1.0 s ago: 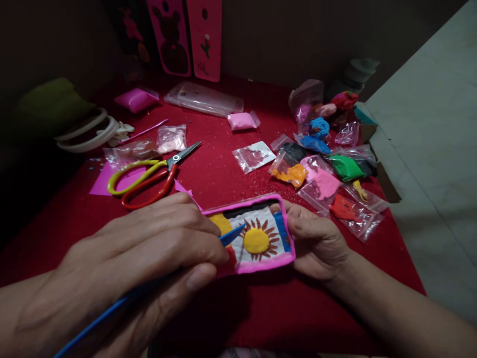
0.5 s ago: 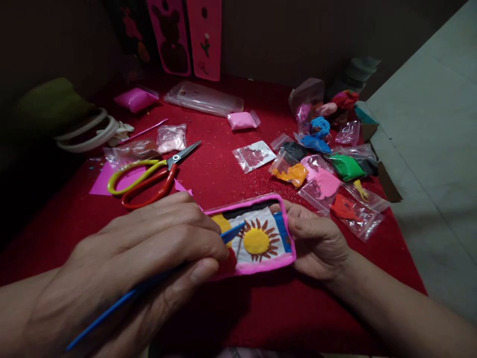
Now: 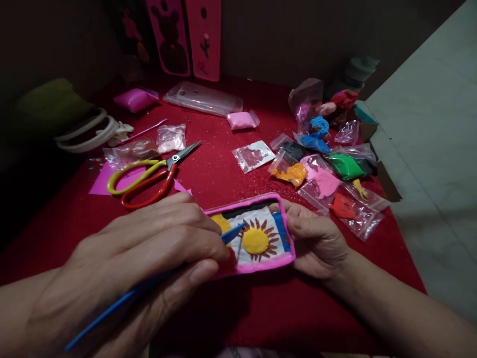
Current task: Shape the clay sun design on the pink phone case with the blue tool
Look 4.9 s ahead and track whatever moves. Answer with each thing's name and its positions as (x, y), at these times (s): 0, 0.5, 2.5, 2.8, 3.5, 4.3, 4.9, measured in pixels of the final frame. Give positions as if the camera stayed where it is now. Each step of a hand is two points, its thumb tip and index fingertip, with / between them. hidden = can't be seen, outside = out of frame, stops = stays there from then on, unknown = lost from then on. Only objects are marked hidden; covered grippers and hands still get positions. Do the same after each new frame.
blue plastic sculpting tool: (152, 282) (152, 283) hidden hidden (167, 280) (170, 290) (174, 290)
left hand: (205, 297)/(220, 271) (202, 265)/(221, 260) unknown
right hand: (287, 224)/(272, 214) (289, 226)/(271, 213) (283, 211)/(269, 203) (278, 206)/(264, 200) (280, 209)/(267, 201) stops

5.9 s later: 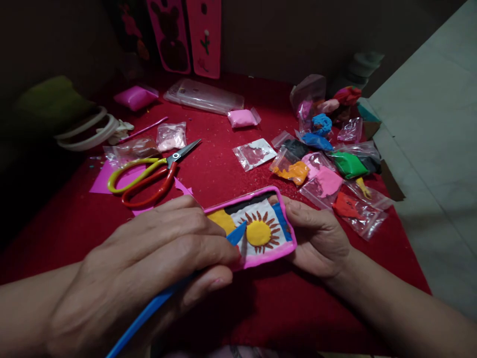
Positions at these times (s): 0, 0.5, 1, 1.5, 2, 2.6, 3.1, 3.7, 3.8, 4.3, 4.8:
blue plastic sculpting tool: (172, 290) (167, 286) (166, 287) (173, 290) (159, 287) (164, 295) (166, 297) (172, 294) (173, 293) (172, 294) (168, 297)
left hand: (227, 269)/(238, 258) (225, 267)/(236, 257) (220, 265)/(235, 257) (226, 273)/(238, 262) (212, 272)/(228, 260) (218, 275)/(234, 264) (223, 276)/(238, 266) (227, 270)/(240, 265) (228, 268)/(239, 265) (226, 272)/(240, 267) (220, 273)/(235, 267)

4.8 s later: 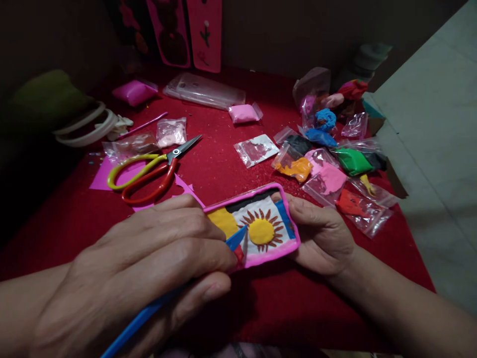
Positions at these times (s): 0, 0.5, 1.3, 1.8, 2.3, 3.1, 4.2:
left hand: (221, 272)/(237, 265) (222, 314)/(234, 286) (220, 278)/(236, 266) (222, 275)/(235, 266) (211, 313)/(221, 278) (217, 271)/(234, 260) (220, 296)/(222, 266)

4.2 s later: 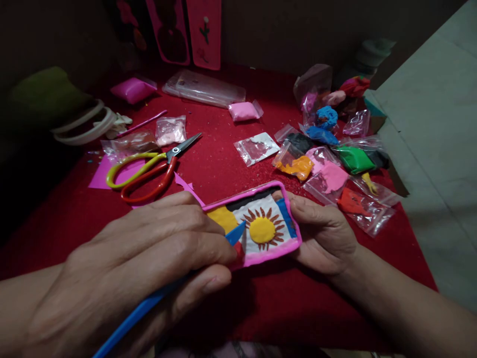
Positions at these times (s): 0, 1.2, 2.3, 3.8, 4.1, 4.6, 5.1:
left hand: (220, 296)/(222, 266) (213, 269)/(230, 260) (224, 268)/(235, 260) (218, 264)/(234, 256) (209, 270)/(226, 261) (213, 264)/(231, 257) (213, 260)/(232, 255)

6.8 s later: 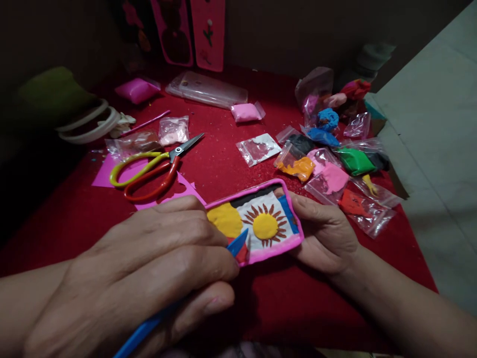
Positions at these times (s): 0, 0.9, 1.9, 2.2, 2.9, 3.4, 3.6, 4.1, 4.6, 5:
pink phone case with clay sun design: (240, 229) (239, 226) (229, 216) (229, 216) (228, 220) stops
blue plastic sculpting tool: (168, 310) (168, 313) (167, 291) (172, 284) (174, 286) (176, 289) (172, 293) stops
left hand: (222, 297)/(237, 279) (228, 289)/(241, 272) (228, 270)/(237, 258) (230, 270)/(239, 256) (234, 270)/(240, 253) (234, 273)/(240, 258) (235, 275)/(241, 258) (235, 273)/(240, 256) (235, 277)/(239, 259) (229, 281)/(234, 263)

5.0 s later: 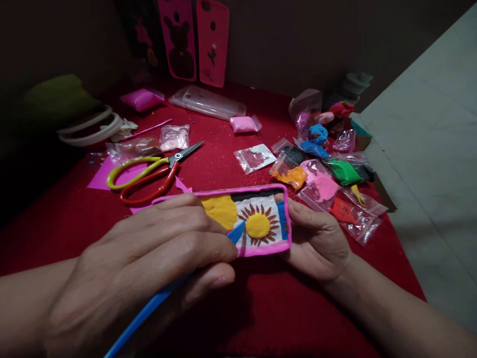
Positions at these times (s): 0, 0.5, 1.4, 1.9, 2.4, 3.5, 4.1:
blue plastic sculpting tool: (171, 286) (169, 283) (168, 285) (163, 284) (159, 284) stops
left hand: (227, 276)/(231, 262) (230, 273)/(234, 260) (227, 272)/(235, 262) (226, 263)/(234, 255) (218, 268)/(231, 258) (218, 264)/(230, 258) (217, 261)/(231, 254)

